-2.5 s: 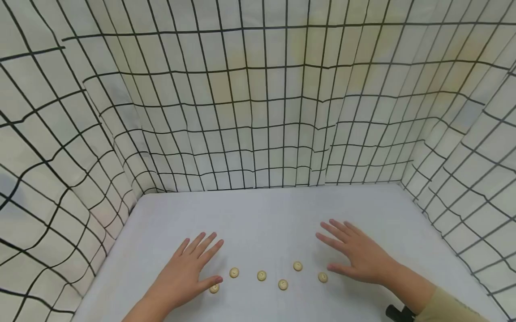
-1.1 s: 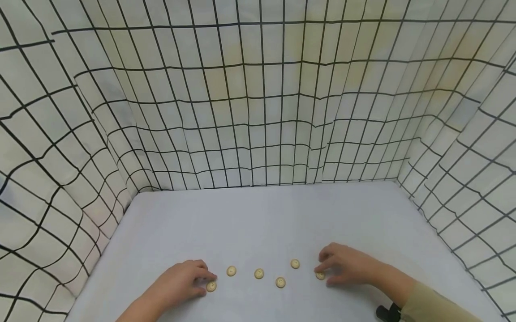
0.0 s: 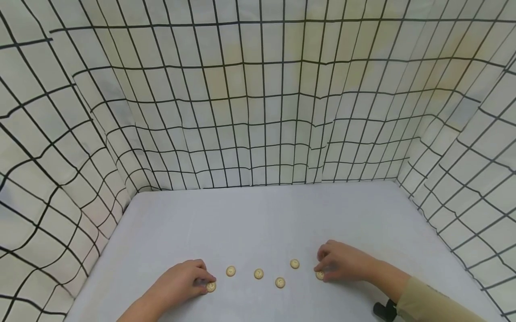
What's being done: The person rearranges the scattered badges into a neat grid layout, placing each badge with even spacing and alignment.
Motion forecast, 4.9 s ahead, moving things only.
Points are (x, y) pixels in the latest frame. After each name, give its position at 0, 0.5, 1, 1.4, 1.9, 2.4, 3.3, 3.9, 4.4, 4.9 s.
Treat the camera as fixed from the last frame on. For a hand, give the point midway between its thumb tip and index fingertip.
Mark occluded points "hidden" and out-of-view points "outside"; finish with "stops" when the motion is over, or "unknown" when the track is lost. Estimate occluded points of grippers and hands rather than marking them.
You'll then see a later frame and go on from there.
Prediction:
round cream badge: (319, 276) (317, 268) (294, 250) (272, 238) (250, 224) (246, 216) stops
right hand: (307, 274) (305, 268) (284, 251) (262, 239) (240, 225) (236, 217) (248, 216) (276, 245) (285, 262) (284, 264)

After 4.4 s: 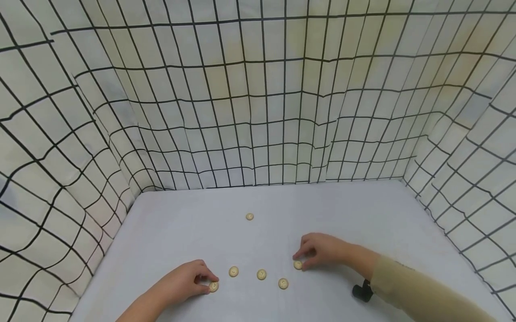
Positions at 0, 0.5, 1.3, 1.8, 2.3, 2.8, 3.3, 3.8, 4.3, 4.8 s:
round cream badge: (298, 265) (298, 264) (296, 255) (290, 234) (281, 216) (277, 214) stops
right hand: (288, 263) (286, 264) (285, 256) (280, 234) (271, 216) (266, 215) (265, 215) (266, 213) (271, 223) (272, 251)

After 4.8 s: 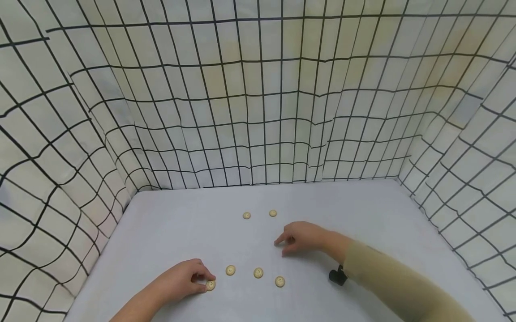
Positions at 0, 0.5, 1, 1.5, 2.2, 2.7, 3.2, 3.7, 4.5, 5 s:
round cream badge: (280, 281) (280, 281) (279, 281) (281, 281) (294, 245) (300, 221) (300, 211) stops
right hand: (269, 250) (267, 280) (268, 282) (270, 281) (284, 246) (290, 222) (290, 212) (289, 211) (279, 229) (260, 256)

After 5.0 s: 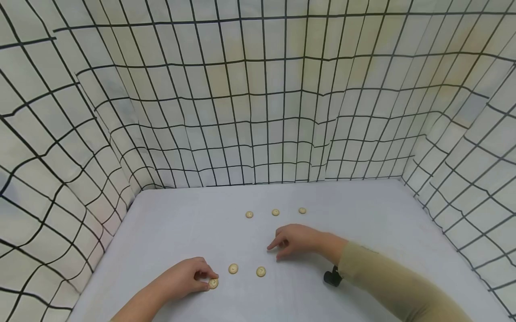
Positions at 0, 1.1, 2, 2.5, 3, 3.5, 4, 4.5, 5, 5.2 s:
round cream badge: (260, 271) (260, 272) (280, 253) (303, 231) (307, 226) stops
right hand: (262, 255) (250, 272) (270, 252) (292, 232) (297, 226) (297, 225) (294, 226) (273, 234) (243, 254) (233, 260)

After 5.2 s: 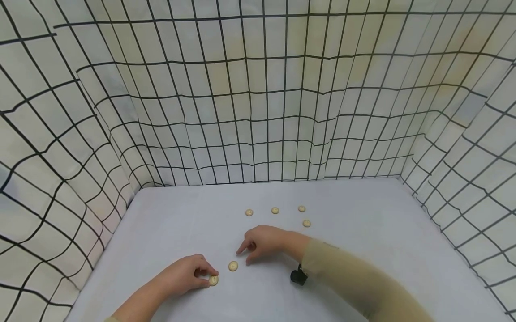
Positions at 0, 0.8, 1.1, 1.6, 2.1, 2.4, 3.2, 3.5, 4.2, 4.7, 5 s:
round cream badge: (233, 266) (232, 266) (233, 265) (250, 250) (274, 230) (277, 225) stops
right hand: (233, 258) (223, 266) (224, 265) (240, 250) (263, 231) (267, 226) (267, 224) (267, 225) (271, 221) (291, 220) (300, 220)

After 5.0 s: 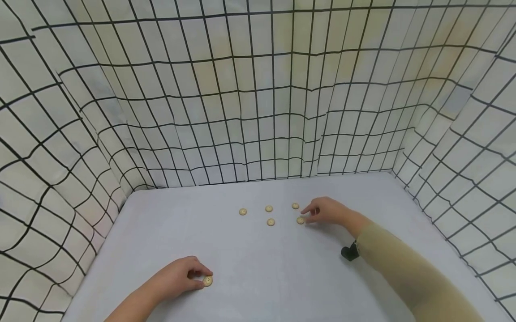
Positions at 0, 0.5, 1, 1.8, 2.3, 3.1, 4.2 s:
round cream badge: (208, 281) (208, 281) (208, 282) (210, 276) (230, 246) (242, 226) (242, 225)
left hand: (200, 281) (201, 282) (201, 283) (204, 276) (221, 246) (233, 225) (232, 223)

